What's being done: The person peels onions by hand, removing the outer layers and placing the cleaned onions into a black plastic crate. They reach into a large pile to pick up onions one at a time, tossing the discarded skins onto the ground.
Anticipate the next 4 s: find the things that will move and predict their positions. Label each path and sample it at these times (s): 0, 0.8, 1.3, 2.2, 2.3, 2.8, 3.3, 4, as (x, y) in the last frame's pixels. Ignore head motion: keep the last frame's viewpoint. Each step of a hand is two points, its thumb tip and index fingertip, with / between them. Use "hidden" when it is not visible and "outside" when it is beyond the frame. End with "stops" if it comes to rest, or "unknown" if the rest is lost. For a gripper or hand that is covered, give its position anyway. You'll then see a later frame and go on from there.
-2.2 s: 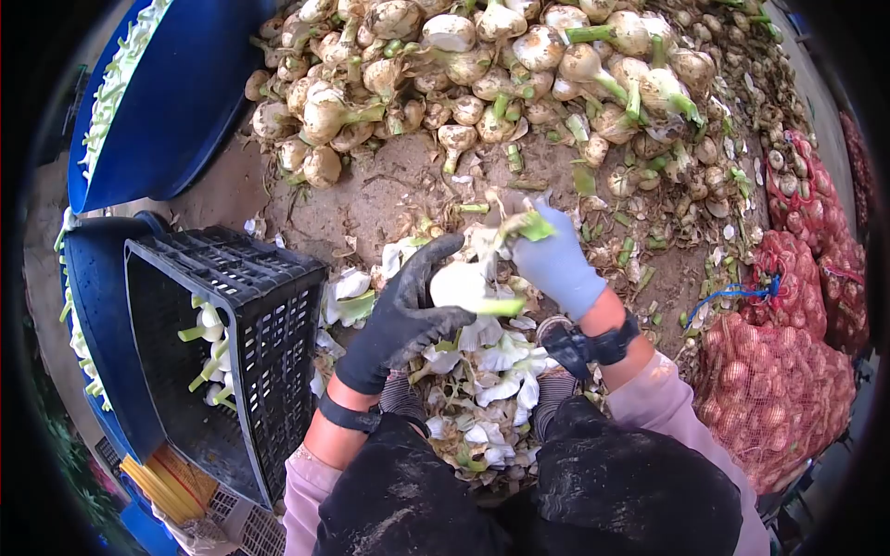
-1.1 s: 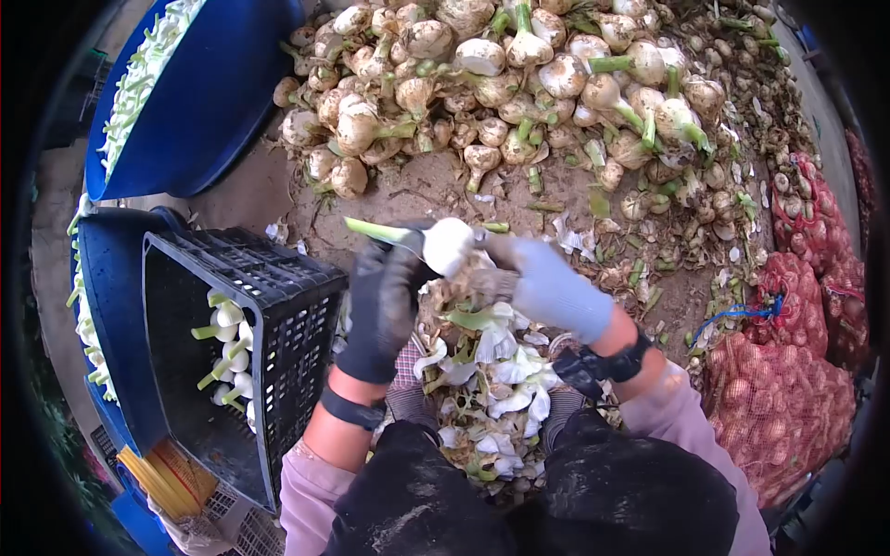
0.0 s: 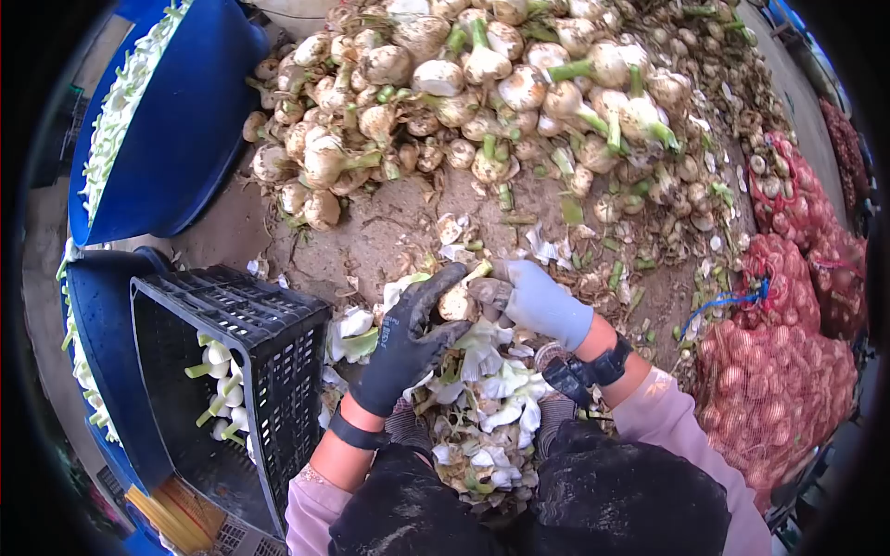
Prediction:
small onion with pale stem: (458, 300) (474, 309) (452, 293) (329, 245) (128, 190) hidden hidden hidden
onion with short green stem: (489, 164) (489, 164) (489, 164) (489, 164) (489, 164) (482, 208) (457, 261) (462, 302)
left hand: (461, 322)/(451, 265) (462, 311)/(467, 282) (448, 305)/(437, 269) (290, 252)/(317, 228) (163, 228)/(201, 177) (447, 267)/(442, 243) (460, 283)/(434, 234) (437, 287)/(467, 267)
right hand: (472, 296)/(464, 287) (490, 296)/(483, 307) (475, 310)/(463, 294) (511, 364)/(502, 343) (505, 305)/(502, 281) (490, 205)/(493, 192) (449, 260)/(449, 227) (494, 301)/(499, 274)

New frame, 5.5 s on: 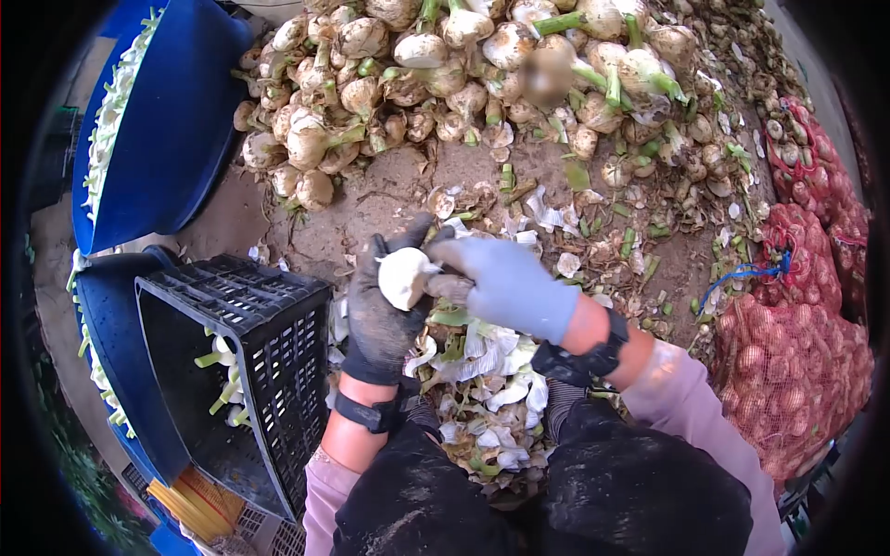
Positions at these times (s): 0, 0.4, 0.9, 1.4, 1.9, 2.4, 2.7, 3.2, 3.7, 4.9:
onion with short green stem: (405, 277) (325, 223) hidden hidden hidden hidden hidden hidden hidden hidden
small onion with thin stem: hidden hidden (456, 139) (458, 289) (455, 284) (447, 279) (439, 280) (428, 291) (405, 270) (452, 281)
left hand: (361, 240)/(419, 224) (272, 235)/(300, 201) (420, 247)/(391, 200) (480, 320)/(456, 262) (471, 313)/(454, 251) (420, 282)/(449, 246) (430, 273)/(443, 250) (453, 290)/(445, 260) (363, 253)/(390, 237) (444, 309)/(443, 285)
right hand: (443, 281)/(449, 249) (475, 280)/(481, 258) (481, 173)/(471, 154) (477, 270)/(477, 284) (479, 266)/(476, 282) (479, 273)/(479, 271) (469, 276)/(462, 261) (478, 307)/(458, 287) (478, 369)/(482, 348) (511, 242)/(512, 234)

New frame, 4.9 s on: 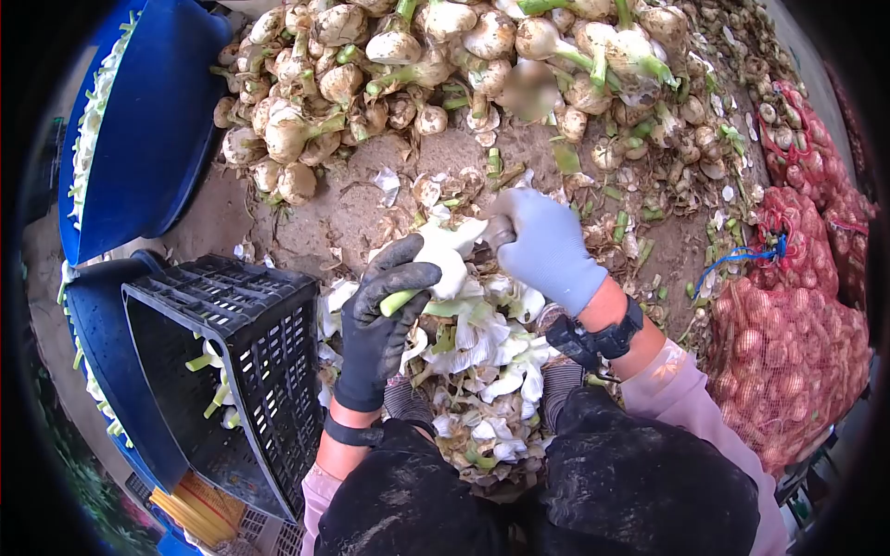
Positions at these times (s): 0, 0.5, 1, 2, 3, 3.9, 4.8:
small onion with thin stem: (439, 271) (381, 234) hidden hidden hidden hidden hidden
small round onion: (431, 120) (431, 120) (431, 120) (433, 254) (436, 281) (411, 269) (410, 267)
left hand: (431, 300)/(430, 276) (334, 256)/(341, 223) (461, 283)/(455, 255) (448, 274)/(432, 225) (420, 277)/(422, 252) (397, 288)/(386, 244) (373, 261)/(396, 248)
right hand: (500, 228)/(501, 219) (467, 264)/(468, 241) (420, 269)/(410, 208) (442, 233)/(460, 266) (457, 295)/(449, 289) (521, 280)/(535, 263) (457, 356)/(455, 352)

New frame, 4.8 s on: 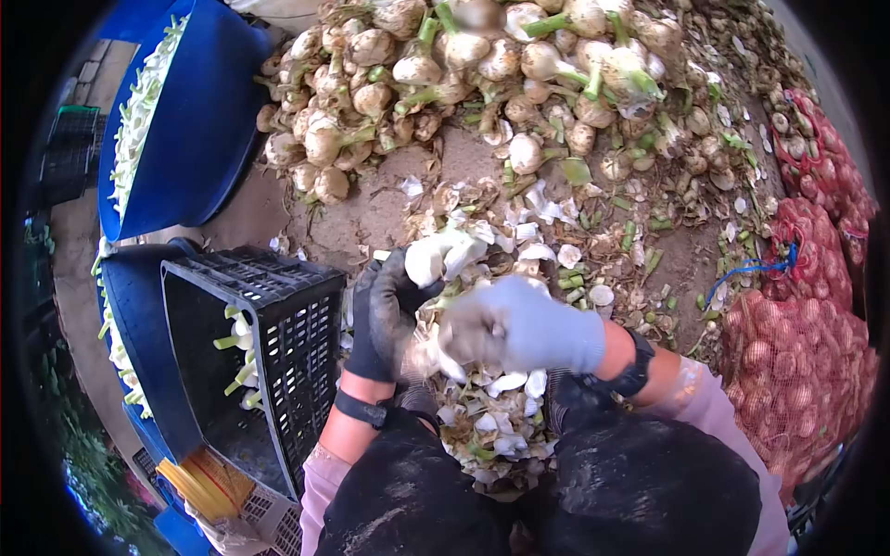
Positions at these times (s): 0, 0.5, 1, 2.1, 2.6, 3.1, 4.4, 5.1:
white onion with green stem: (524, 152) (522, 151) (477, 280) (442, 280) (347, 276) (221, 326) hidden hidden
large onion with green stem: (323, 145) (323, 145) (323, 145) (323, 145) (323, 145) (323, 145) (400, 277) (412, 274)
left hand: (393, 252)/(413, 243) (335, 179)/(357, 147) (490, 295)/(479, 238) (466, 277)/(463, 256) (308, 253)/(353, 231) (198, 332)/(202, 300) (408, 304)/(381, 237) (414, 292)/(400, 240)
right hand: (453, 330)/(453, 329) (528, 176)/(524, 140) (485, 269)/(482, 275) (488, 294)/(476, 275) (469, 345)/(471, 308) (429, 357)/(412, 328) (420, 254)/(426, 272) (433, 262)/(432, 245)

